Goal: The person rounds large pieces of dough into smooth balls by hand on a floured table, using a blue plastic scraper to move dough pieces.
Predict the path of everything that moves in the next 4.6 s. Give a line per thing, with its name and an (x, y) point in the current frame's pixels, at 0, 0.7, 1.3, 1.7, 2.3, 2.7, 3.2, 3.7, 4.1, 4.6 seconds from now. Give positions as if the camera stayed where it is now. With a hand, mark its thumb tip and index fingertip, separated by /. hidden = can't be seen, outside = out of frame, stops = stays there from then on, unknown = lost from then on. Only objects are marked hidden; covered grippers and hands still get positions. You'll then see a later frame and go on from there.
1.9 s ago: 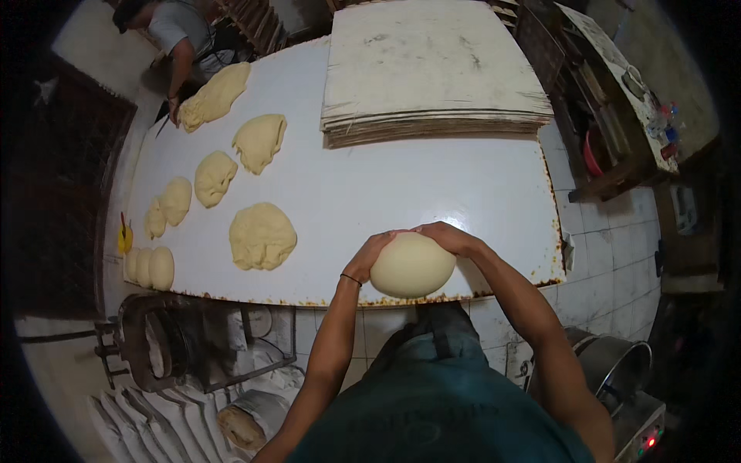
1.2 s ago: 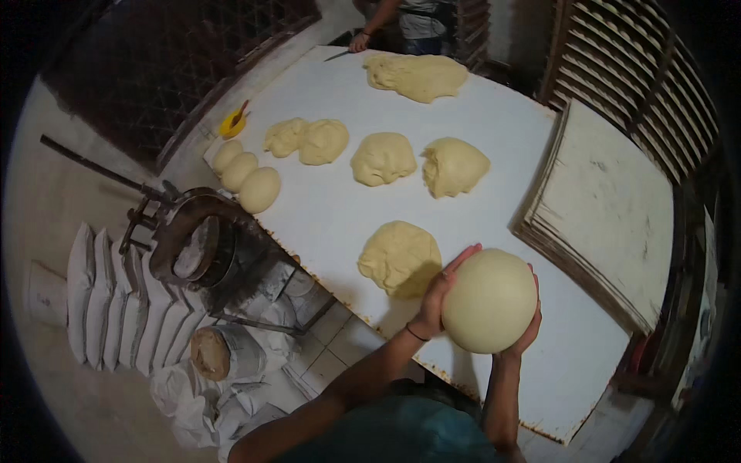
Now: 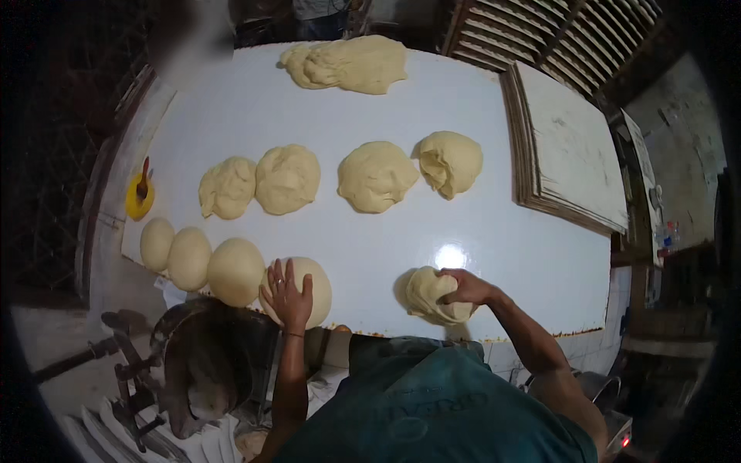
large pale dough piece: (438, 295) (547, 286) (626, 285) (541, 313) (548, 278) (615, 271) (545, 316) (532, 292) (622, 262) (533, 309)
left hand: (307, 278)/(289, 262) (490, 307)/(505, 288) (617, 286)/(628, 278) (520, 343)/(521, 332) (565, 277)/(562, 267) (604, 291)/(606, 263) (543, 322)/(537, 288) (551, 299)/(555, 280) (627, 286)/(618, 258) (532, 322)/(531, 299)
right hand: (446, 301)/(438, 280) (515, 338)/(530, 325) (616, 293)/(632, 289) (529, 361)/(531, 337) (542, 290)/(552, 290) (606, 295)/(617, 285) (546, 333)/(564, 317) (531, 304)/(545, 294) (614, 283)/(625, 274) (528, 333)/(540, 320)

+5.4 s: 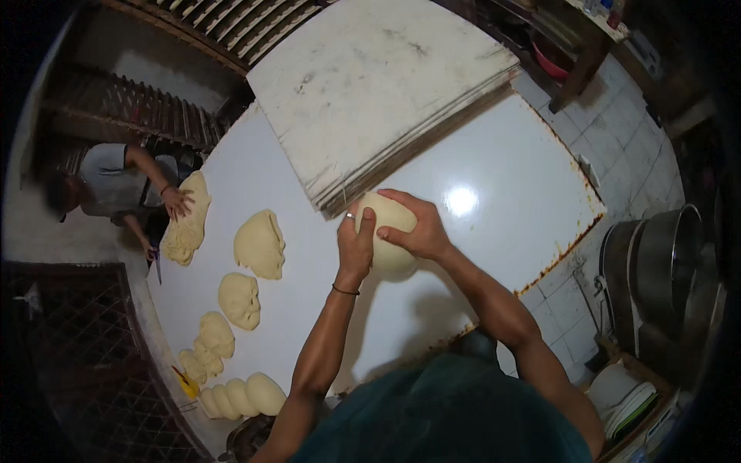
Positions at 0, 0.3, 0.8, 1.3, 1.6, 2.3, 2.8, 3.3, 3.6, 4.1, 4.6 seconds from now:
large pale dough piece: (387, 234) (422, 297) (424, 270) (411, 220) (438, 259) (437, 316) (418, 272) (426, 271) (446, 307) (409, 277) (432, 291)
left hand: (368, 215)/(368, 201) (413, 306)/(401, 297) (408, 219)/(395, 202) (370, 216)/(398, 203) (381, 281)/(370, 273) (419, 284)/(411, 272) (384, 307)/(393, 289) (415, 232)/(422, 250) (418, 285)/(402, 273) (389, 315)/(386, 295) (397, 287)/(411, 275)
right hand: (379, 235)/(383, 196) (418, 323)/(428, 295) (436, 216)/(458, 190) (428, 173)/(402, 178) (442, 197)/(438, 182) (440, 283)/(445, 275) (416, 222)/(402, 219) (409, 247)/(420, 252) (434, 269)/(430, 262) (384, 237)/(372, 242) (409, 268)/(411, 277)

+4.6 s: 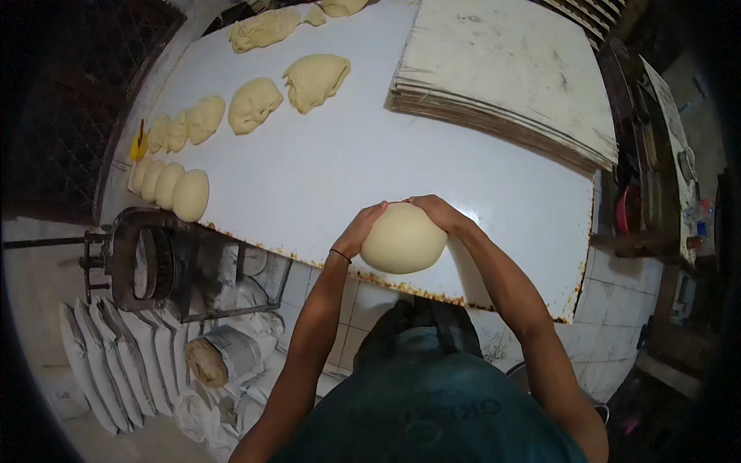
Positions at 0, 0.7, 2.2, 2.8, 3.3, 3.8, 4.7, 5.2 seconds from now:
large pale dough piece: (403, 237) (361, 200) (230, 199) (230, 199) (230, 199) (230, 206) (222, 204) (222, 204)
large pale dough piece: (159, 132) (159, 132) (159, 132) (131, 146) (277, 73) (352, 175) (399, 212) (387, 223)
left hand: (386, 203)/(401, 209) (290, 201)/(309, 170) (94, 231)/(86, 227) (95, 228)/(89, 224) (93, 226)/(89, 225) (198, 202)/(203, 179) (376, 262)/(374, 230) (377, 199)/(381, 190)
right hand: (409, 200)/(400, 210) (402, 164)/(372, 150) (163, 121)/(175, 105) (123, 140)/(123, 134) (236, 142)/(226, 94) (316, 258)/(333, 237) (377, 257)/(405, 245) (434, 254)/(450, 222)

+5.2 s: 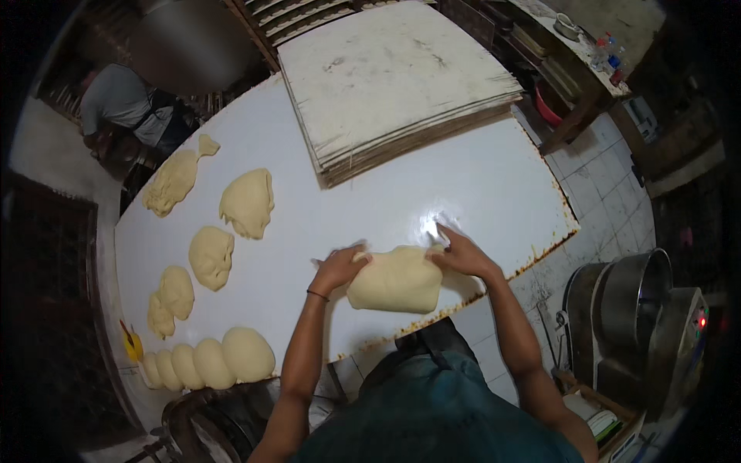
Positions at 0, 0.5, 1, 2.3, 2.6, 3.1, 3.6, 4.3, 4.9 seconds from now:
large pale dough piece: (395, 279) (379, 241) (417, 273) (436, 193) (412, 284) (418, 226) (437, 192) (432, 308) (425, 238)
left hand: (373, 267)/(368, 257) (387, 205)/(383, 201) (411, 312)/(398, 295) (422, 260)/(407, 225) (404, 305)/(394, 299) (381, 196)/(372, 189) (389, 186)/(416, 186) (448, 269)/(436, 273) (382, 244)/(400, 231)
right hand: (445, 273)/(439, 241) (386, 218)/(398, 203) (418, 302)/(431, 287) (416, 255)/(443, 224) (401, 331)/(418, 303) (468, 215)/(475, 206) (465, 161)/(425, 159) (446, 273)/(442, 276) (447, 208)/(427, 200)

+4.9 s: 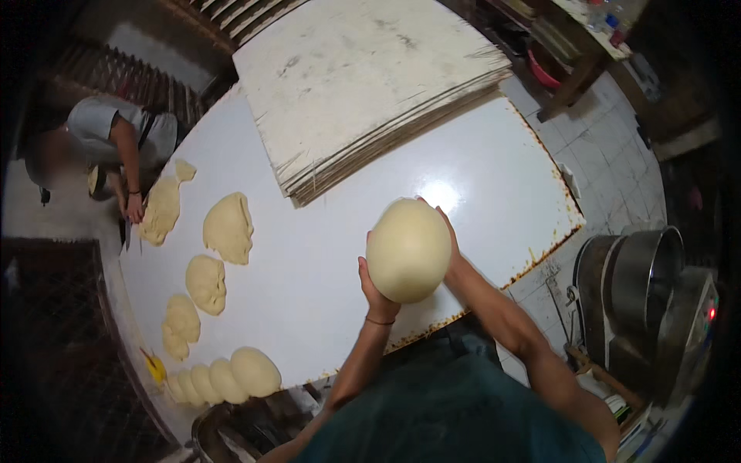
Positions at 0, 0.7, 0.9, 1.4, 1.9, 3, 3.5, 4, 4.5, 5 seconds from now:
large pale dough piece: (409, 250) (435, 292) (432, 299) (399, 264) (420, 283) (408, 280) (424, 288) (289, 324) (175, 364) (163, 351)
left hand: (363, 259)/(384, 238) (409, 252)/(415, 260) (388, 266)/(376, 258) (367, 305)/(374, 285) (390, 269)/(402, 261) (373, 268)/(386, 258) (378, 311)/(376, 287) (256, 339)/(246, 320) (168, 446)/(160, 438) (176, 454)/(171, 454)
right hand: (432, 211)/(410, 203) (413, 268)/(417, 264) (418, 256)/(417, 241) (370, 215)/(359, 219) (405, 255)/(405, 263) (388, 250)/(383, 262) (446, 239)/(422, 241) (305, 272)/(290, 291) (158, 349)/(160, 357) (169, 341)/(176, 343)

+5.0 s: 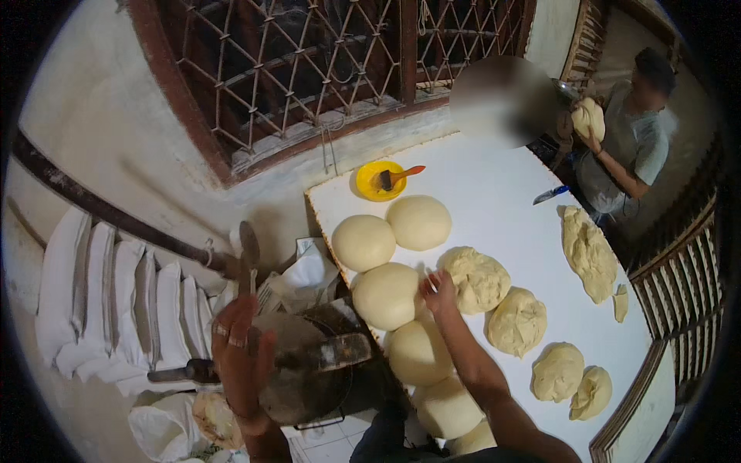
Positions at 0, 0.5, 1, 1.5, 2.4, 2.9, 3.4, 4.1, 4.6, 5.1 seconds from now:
large pale dough piece: (475, 279) (478, 283) (606, 341) outside hidden outside outside outside outside outside
left hand: (278, 323)/(267, 300) (278, 350)/(267, 326) (239, 312)/(238, 296) (501, 350)/(506, 326) unknown
right hand: (465, 258)/(453, 261) (471, 275)/(472, 255) (649, 366)/(665, 336) outside unknown

